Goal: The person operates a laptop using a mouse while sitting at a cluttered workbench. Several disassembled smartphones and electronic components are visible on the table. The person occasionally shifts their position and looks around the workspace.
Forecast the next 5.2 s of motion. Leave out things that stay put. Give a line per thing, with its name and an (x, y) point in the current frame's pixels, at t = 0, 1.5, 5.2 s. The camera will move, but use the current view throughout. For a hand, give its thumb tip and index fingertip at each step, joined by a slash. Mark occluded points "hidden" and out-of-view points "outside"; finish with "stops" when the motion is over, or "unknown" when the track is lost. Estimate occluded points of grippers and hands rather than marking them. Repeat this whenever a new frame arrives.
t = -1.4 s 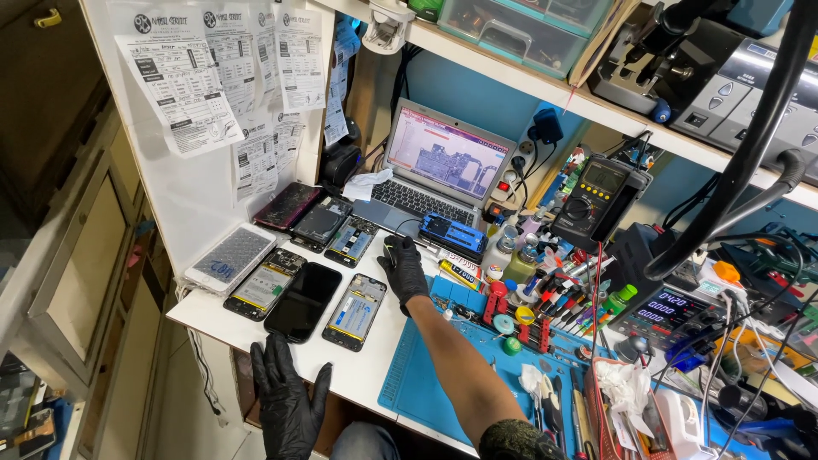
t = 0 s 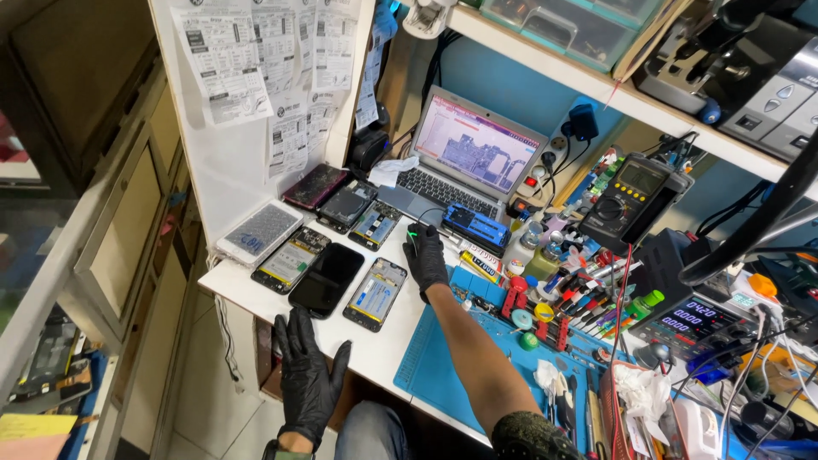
left hand: (349, 347)/(299, 310) (278, 377)/(280, 366) unknown

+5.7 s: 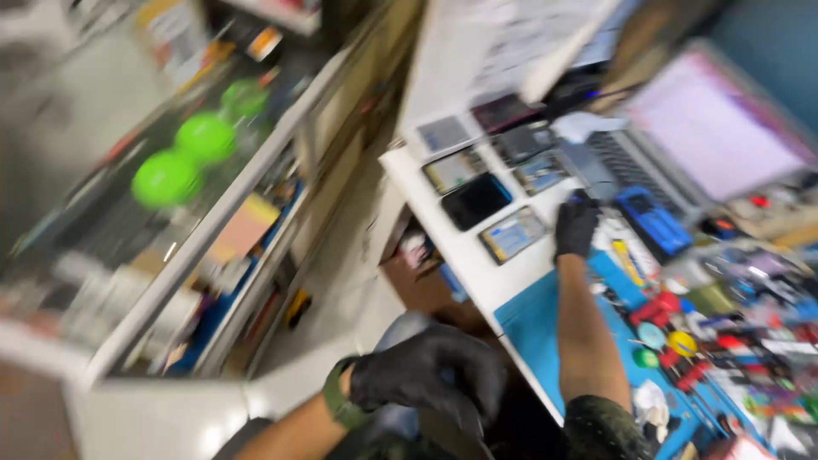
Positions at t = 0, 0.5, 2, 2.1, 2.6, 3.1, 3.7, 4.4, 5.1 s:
black wired computer mouse: (578, 202) (590, 201) stops
left hand: (480, 418)/(489, 405) (467, 319)/(468, 268) (473, 315)/(484, 268) (475, 317)/(485, 269) (485, 320)/(486, 265) (489, 318)/(491, 266) (481, 312)/(493, 279) (478, 318)/(493, 279) (480, 313)/(487, 268)
right hand: (564, 201)/(576, 188) (575, 202)/(587, 187) stops

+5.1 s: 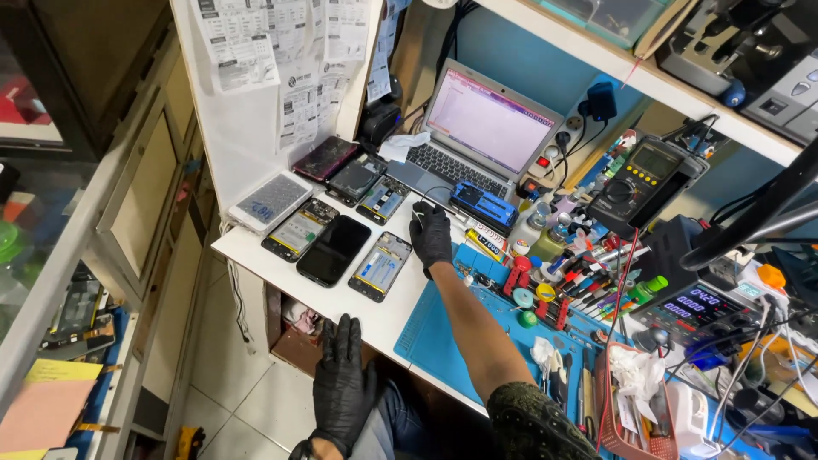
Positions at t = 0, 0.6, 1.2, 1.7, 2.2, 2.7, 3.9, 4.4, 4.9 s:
black wired computer mouse: (423, 213) (421, 214) (426, 226) (430, 221) (439, 222) (424, 213) stops
left hand: (371, 365)/(356, 318) (374, 366)/(366, 322) (354, 378)/(355, 347) (323, 386)/(306, 342) (351, 374)/(335, 330) (361, 364)/(353, 316) (382, 363)/(382, 321) (363, 362)/(356, 321) (350, 357)/(357, 316)
right hand: (415, 220)/(413, 205) (413, 219)/(413, 202) (419, 225)/(416, 213) (418, 218)/(423, 210) (431, 226)/(431, 212) (416, 220)/(416, 206) stops

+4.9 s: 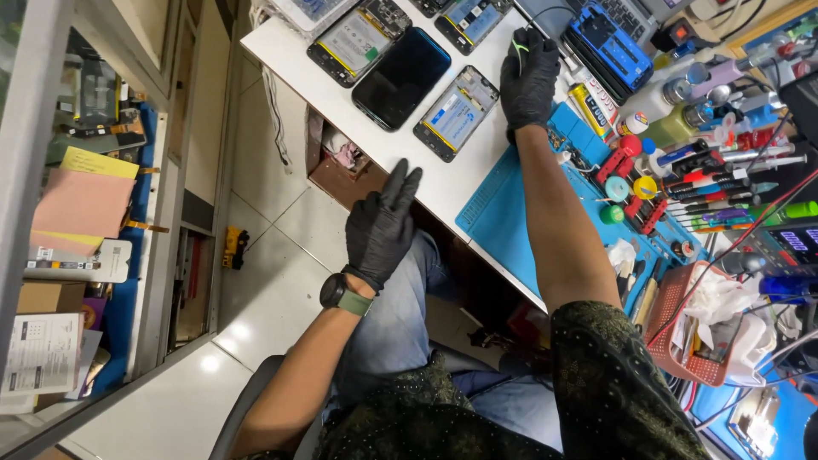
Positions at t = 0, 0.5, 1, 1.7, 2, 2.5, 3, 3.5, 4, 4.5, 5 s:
left hand: (399, 213)/(417, 170) (441, 237)/(452, 190) (442, 235)/(458, 188) (422, 218)/(430, 167) (424, 216)/(426, 169) (423, 213)/(424, 162) (424, 211)/(422, 160) (422, 209)/(420, 177) (421, 209)/(422, 179) (418, 211)/(420, 173) (419, 213)/(420, 171)

